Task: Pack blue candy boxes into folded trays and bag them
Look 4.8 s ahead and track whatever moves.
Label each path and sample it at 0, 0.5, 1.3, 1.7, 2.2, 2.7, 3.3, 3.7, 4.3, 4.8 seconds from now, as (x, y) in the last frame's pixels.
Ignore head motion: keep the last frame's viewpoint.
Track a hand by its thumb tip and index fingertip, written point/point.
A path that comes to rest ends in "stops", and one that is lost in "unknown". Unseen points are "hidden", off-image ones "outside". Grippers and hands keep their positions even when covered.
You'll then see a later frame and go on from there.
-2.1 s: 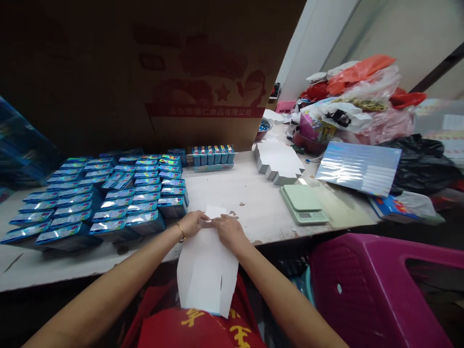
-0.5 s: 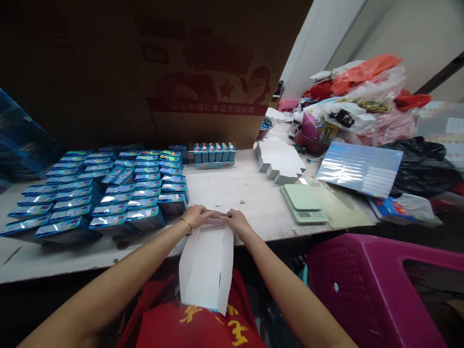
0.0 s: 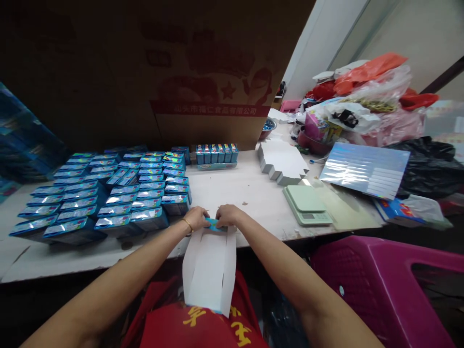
blue and white cardboard tray: (210, 267) (219, 223) (225, 218) (226, 226) (227, 229) (224, 230) (226, 227) (222, 229) stops
bunch of blue candy boxes: (176, 196) (176, 196) (176, 196) (176, 196) (176, 196) (176, 196) (176, 196) (176, 196) (191, 213) (215, 202)
left hand: (210, 223)/(209, 220) (214, 247)/(218, 229) (216, 232)/(212, 233) (216, 227)/(215, 223) (216, 219)/(216, 214) (212, 216)/(215, 218) (214, 225)/(215, 216) (187, 228)/(187, 216) (190, 243)/(169, 206) (218, 224)/(196, 189)
right hand: (219, 227)/(217, 223) (243, 218)/(240, 214) (233, 236)/(236, 235) (239, 212)/(231, 210) (237, 218)/(232, 212) (237, 216)/(232, 218) (237, 218)/(245, 205) (185, 211)/(191, 176) (197, 230)/(187, 196) (217, 222)/(210, 189)

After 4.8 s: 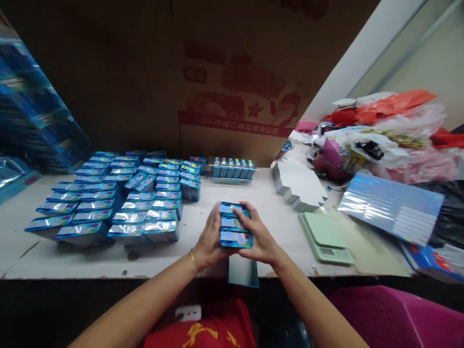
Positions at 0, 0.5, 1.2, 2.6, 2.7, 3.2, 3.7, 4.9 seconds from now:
blue and white cardboard tray: (244, 265) (244, 265) (243, 262) (242, 247) stops
bunch of blue candy boxes: (235, 225) (252, 223) (246, 221) (247, 216) stops
bunch of blue candy boxes: (190, 183) (190, 183) (190, 183) (187, 180) (186, 182) (188, 183) (192, 189) (201, 231)
left hand: (235, 250)/(217, 208) (251, 243)/(239, 209) (236, 252)/(231, 229) (198, 244)/(196, 221) (199, 245)/(197, 221) (198, 245)/(199, 222) (199, 244)/(200, 222) (206, 257)/(189, 220)
right hand: (236, 249)/(232, 211) (251, 241)/(251, 213) (246, 241)/(239, 224) (183, 191)/(186, 172) (182, 191)/(186, 173) (184, 195)/(187, 173) (192, 200)/(187, 177) (215, 231)/(215, 215)

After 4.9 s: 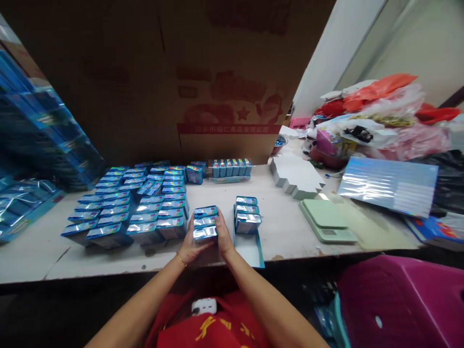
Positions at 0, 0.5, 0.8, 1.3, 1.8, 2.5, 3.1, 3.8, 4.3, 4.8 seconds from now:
bunch of blue candy boxes: (205, 223) (254, 247) (257, 241) (247, 235) stops
clear plastic bag: hidden hidden hidden hidden hidden hidden hidden (365, 218) (311, 196) (243, 207)
right hand: (217, 220)/(216, 207) (279, 249)/(270, 228) (281, 242)/(271, 225) (263, 232)/(262, 216) (254, 222)/(249, 213) (267, 218)/(263, 204) (360, 228)/(365, 232) (347, 225)/(352, 226) (309, 190)/(307, 193) (254, 232)/(246, 229)

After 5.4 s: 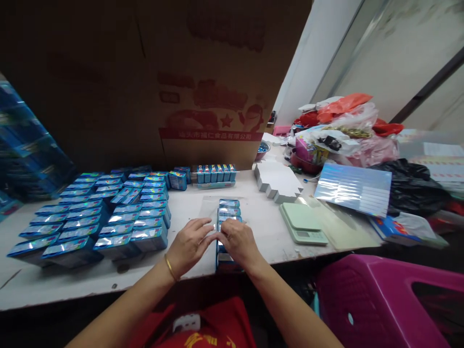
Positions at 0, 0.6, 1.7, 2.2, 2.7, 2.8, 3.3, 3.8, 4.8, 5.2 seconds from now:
blue and white cardboard tray: (228, 247) (228, 247) (228, 247) (228, 247) (208, 269) (209, 267) (207, 262) stops
bunch of blue candy boxes: (229, 211) (229, 211) (229, 211) (229, 211) (210, 234) (210, 230) (207, 228) stops
bunch of blue candy boxes: (226, 246) (226, 246) (226, 246) (226, 246) (208, 283) (208, 278) (206, 273) stops
clear plastic bag: (220, 213) (224, 216) (234, 151) (226, 189) (211, 209) (207, 206) (209, 204) (211, 198) (209, 228) (207, 263)
left hand: (213, 236)/(216, 229) (210, 239)/(217, 238) (213, 165)/(201, 154) (216, 201)/(218, 201) (195, 229)/(190, 221) (193, 233)/(188, 219) (197, 220)/(198, 221) (195, 217)/(197, 221) (188, 264)/(185, 273) (181, 316)/(178, 326)
right hand: (216, 231)/(223, 235) (234, 238)/(230, 240) (265, 165)/(274, 157) (240, 203)/(240, 205) (228, 230)/(231, 221) (230, 232)/(230, 222) (225, 222)/(222, 225) (226, 220)/(223, 223) (234, 260)/(234, 269) (238, 317)/(242, 332)

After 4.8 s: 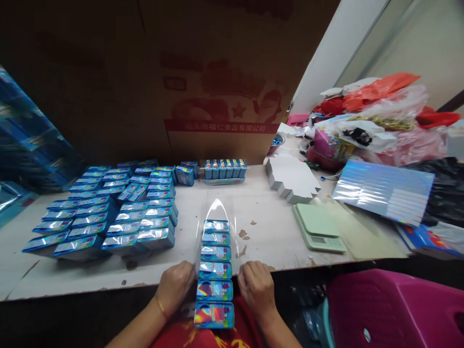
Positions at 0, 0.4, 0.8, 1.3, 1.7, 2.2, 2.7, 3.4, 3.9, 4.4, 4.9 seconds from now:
blue and white cardboard tray: (215, 275) (215, 275) (218, 247) (218, 243) (218, 243) (218, 239) (215, 244) (225, 168) (225, 162) stops
bunch of blue candy boxes: (216, 239) (216, 239) (222, 217) (222, 211) (222, 211) (222, 210) (231, 222) (240, 155) (238, 151) stops
bunch of blue candy boxes: (215, 291) (215, 291) (217, 251) (216, 244) (216, 244) (215, 243) (197, 236) (211, 156) (214, 152) stops
clear plastic bag: (217, 232) (215, 272) (219, 236) (218, 236) (218, 234) (217, 231) (214, 234) (226, 158) (226, 154) stops
blue and white cardboard tray: hidden hidden hidden hidden hidden hidden hidden hidden (293, 164) (292, 167) (269, 208)
left hand: (195, 267)/(191, 275) (188, 322)/(185, 331) (194, 262)/(195, 268) (194, 265)/(194, 269) (191, 266)/(188, 274) (205, 263)/(206, 264) (178, 233)/(180, 237) (199, 144)/(197, 145) (196, 135)/(194, 136) (199, 177)/(199, 175) (201, 271)/(207, 242)
right hand: (242, 267)/(242, 277) (246, 330)/(250, 346) (237, 278)/(236, 288) (212, 282)/(204, 277) (221, 280)/(214, 286) (230, 192)/(231, 194) (254, 218)/(253, 220) (255, 143)/(259, 149) (268, 165)/(271, 161) (292, 191)/(291, 184) (264, 246)/(256, 237)

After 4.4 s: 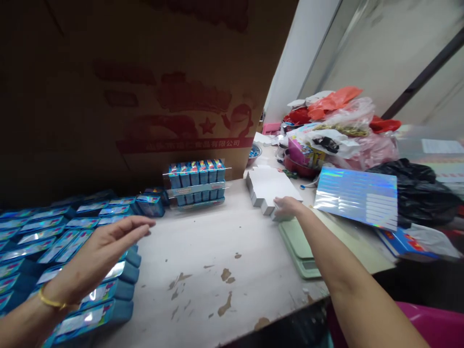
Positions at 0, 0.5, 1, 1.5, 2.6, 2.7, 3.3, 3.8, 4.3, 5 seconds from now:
blue and white cardboard tray: (273, 185) (251, 255) (196, 315) (193, 312) (193, 311) (195, 310) (189, 305) (190, 294) (182, 302) (179, 329)
left hand: (150, 229)/(156, 220) outside/(164, 334) outside (178, 345)/(181, 345) (200, 337)/(195, 341) (200, 337)/(195, 341) outside/(195, 344) (189, 327)/(194, 322) outside/(199, 341) (176, 323)/(184, 307)
right hand: (276, 211)/(274, 202) (250, 312)/(239, 294) outside/(227, 333) (209, 338)/(212, 342) outside/(226, 317) outside/(216, 333) outside/(203, 346) outside/(199, 336) outside/(204, 328) outside/(187, 347)

